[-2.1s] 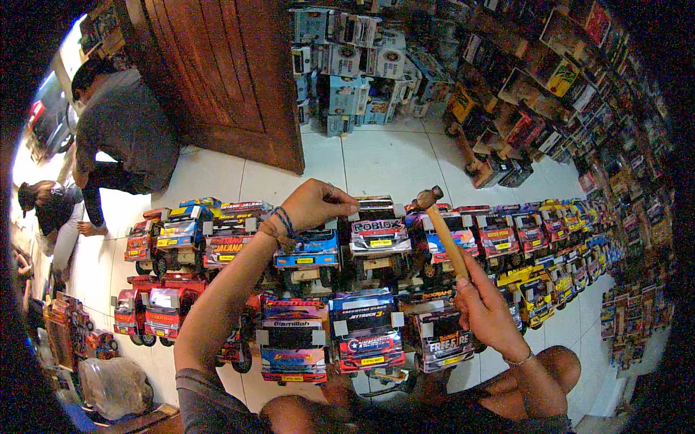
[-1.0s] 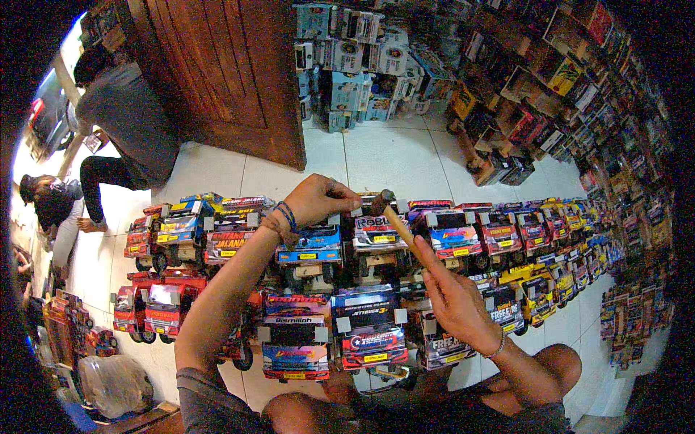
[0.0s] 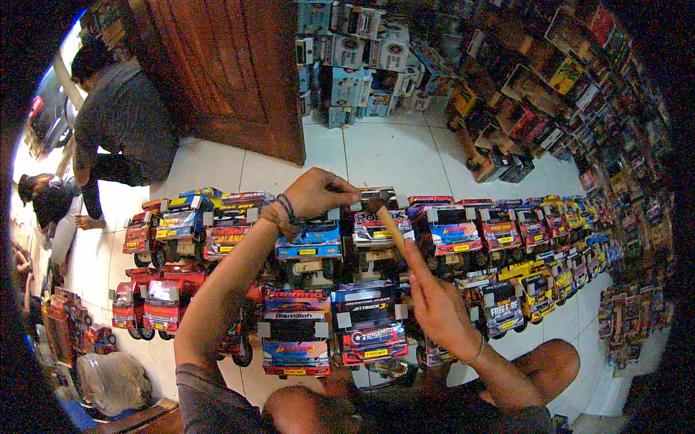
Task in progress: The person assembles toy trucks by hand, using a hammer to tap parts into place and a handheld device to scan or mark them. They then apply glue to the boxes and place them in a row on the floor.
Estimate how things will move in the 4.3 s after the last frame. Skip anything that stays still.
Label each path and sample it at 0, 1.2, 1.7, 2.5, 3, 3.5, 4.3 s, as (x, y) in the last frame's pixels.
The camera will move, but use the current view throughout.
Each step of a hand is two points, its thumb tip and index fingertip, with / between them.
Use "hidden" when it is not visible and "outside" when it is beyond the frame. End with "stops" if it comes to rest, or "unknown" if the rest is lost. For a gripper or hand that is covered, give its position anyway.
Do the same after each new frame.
wooden-handled hammer: (395, 233) (408, 219) (397, 235) (542, 432) hidden hidden hidden
metal staple gun with orange grip: (389, 371) (389, 371) (389, 371) (389, 371) (389, 371) (386, 385) (380, 408)
left hand: (357, 201)/(354, 199) (358, 200)/(355, 198) (352, 200)/(351, 199) (313, 182)/(314, 180) (317, 215)/(317, 207) (506, 392)/(506, 384) (412, 420)/(407, 406)
right hand: (414, 282)/(414, 241) (423, 276)/(424, 234) (420, 284)/(419, 239) outside (544, 426)/(543, 428) (542, 329)/(540, 315) (531, 332)/(525, 325)

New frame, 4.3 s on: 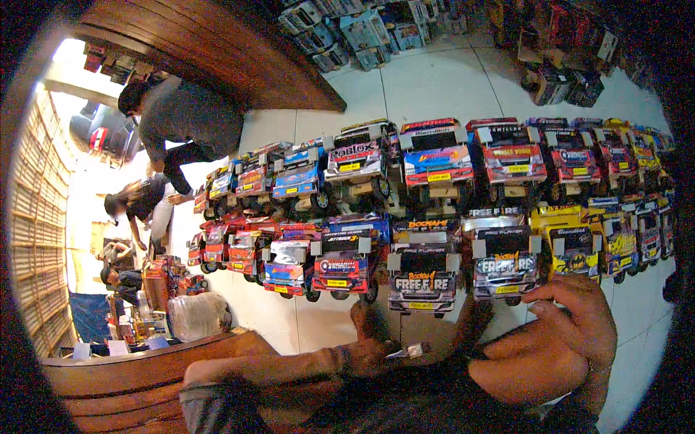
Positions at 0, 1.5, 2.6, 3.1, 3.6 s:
metal staple gun with orange grip: (400, 352) (327, 167) (311, 168) (314, 168) (327, 159)
left hand: (405, 371)/(410, 355) (337, 176)/(324, 164) (341, 167)/(329, 165) (342, 166)/(317, 168) (361, 166)/(330, 173)
right hand: (536, 312)/(533, 299) (377, 180)/(376, 123) (360, 179)/(373, 136) (361, 183)/(373, 133) (366, 179)/(377, 132)

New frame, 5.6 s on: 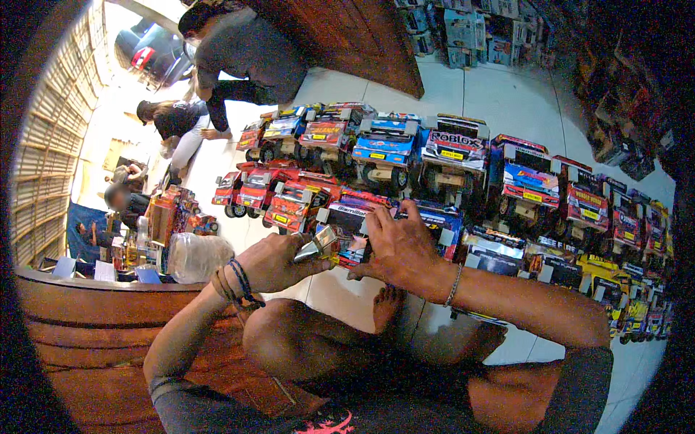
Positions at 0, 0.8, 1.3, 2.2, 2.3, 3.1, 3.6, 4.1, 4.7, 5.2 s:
metal staple gun with orange grip: (318, 248) (321, 240) (326, 237) (335, 235) (336, 235) (261, 164) (410, 12) outside (325, 91) (357, 137)
left hand: (328, 267)/(314, 252) (333, 259)/(320, 248) (337, 258)/(322, 248) (346, 252)/(329, 239) (345, 252)/(325, 240) (262, 149)/(265, 156) (432, 13)/(431, 19) (414, 5)/(425, 10) (336, 76)/(345, 84) (356, 156)/(342, 137)
right hand: (355, 277)/(372, 217) (352, 272)/(372, 220) (350, 273)/(371, 218) (352, 268)/(373, 213) (352, 267)/(374, 214) (349, 182)/(360, 174) (427, 33)/(428, 34) (426, 19)/(431, 4) (424, 142)/(442, 110) (400, 179)/(422, 128)

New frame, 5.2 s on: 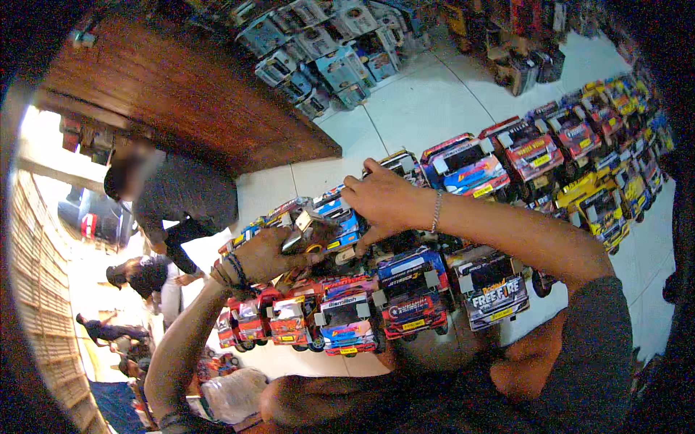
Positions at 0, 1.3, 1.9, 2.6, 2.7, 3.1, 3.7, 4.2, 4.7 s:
metal staple gun with orange grip: (307, 241) (311, 235) (318, 226) (316, 222) (320, 222) (269, 182) (315, 96) (350, 100) (434, 162)
left hand: (316, 259)/(295, 246) (327, 244)/(312, 231) (342, 231)/(320, 226) (340, 233)/(318, 224) (339, 234)/(320, 227) (272, 173)/(274, 171) (348, 104)/(342, 108) (369, 141)/(365, 123) (377, 182)/(374, 174)
right hand: (365, 252)/(356, 195) (355, 258)/(349, 201) (362, 252)/(353, 201) (362, 249)/(355, 203) (362, 250)/(352, 200) (307, 158)/(321, 155) (356, 108)/(347, 86) (377, 119)/(370, 91) (432, 164)/(434, 144)

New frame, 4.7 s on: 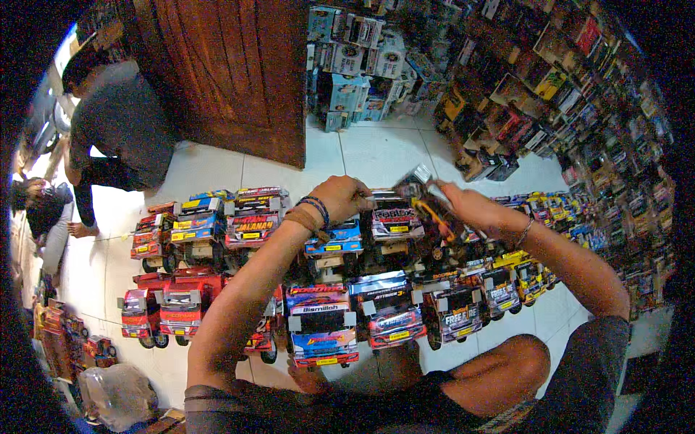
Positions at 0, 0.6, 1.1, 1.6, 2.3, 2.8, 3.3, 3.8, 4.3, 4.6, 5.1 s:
metal staple gun with orange grip: (432, 206) (420, 219) (425, 221) (420, 226) (428, 225) (420, 222) (422, 222) (430, 223) (373, 222) (365, 233) (358, 231)
left hand: (373, 205)/(364, 197) (374, 208)/(369, 200) (378, 206)/(374, 197) (381, 210)/(375, 200) (383, 207)/(375, 202) (403, 215)/(410, 169) (403, 202)/(405, 185) (413, 201)/(420, 183) (341, 202)/(345, 179) (328, 219)/(337, 199) (328, 214)/(337, 195)
right hand: (436, 207)/(433, 194) (424, 210)/(423, 227) (427, 209)/(422, 225) (416, 224)/(417, 235) (433, 210)/(434, 218) (434, 222)/(439, 211) (438, 219)/(441, 203) (430, 214)/(430, 209) (363, 220)/(376, 213) (352, 224)/(361, 234) (354, 219)/(365, 226)

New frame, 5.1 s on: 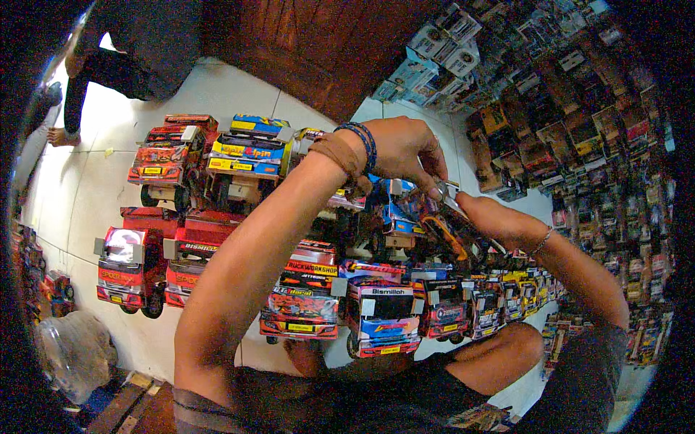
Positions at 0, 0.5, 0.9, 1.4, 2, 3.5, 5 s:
metal staple gun with orange grip: (447, 220) (449, 220) (448, 217) (448, 219) (449, 224) (440, 215) (413, 343)
left hand: (435, 195)/(438, 177) (435, 196)/(434, 178) (388, 234)/(402, 187) (384, 241)/(395, 180) (387, 240)/(395, 180) (383, 226)/(392, 174) (352, 344)/(363, 297)
right hand: (444, 206)/(442, 215) (452, 207)/(452, 217) (460, 214)/(457, 216) (454, 208)/(450, 224) (457, 203)/(445, 233) (452, 194)/(451, 211) (424, 354)/(414, 314)

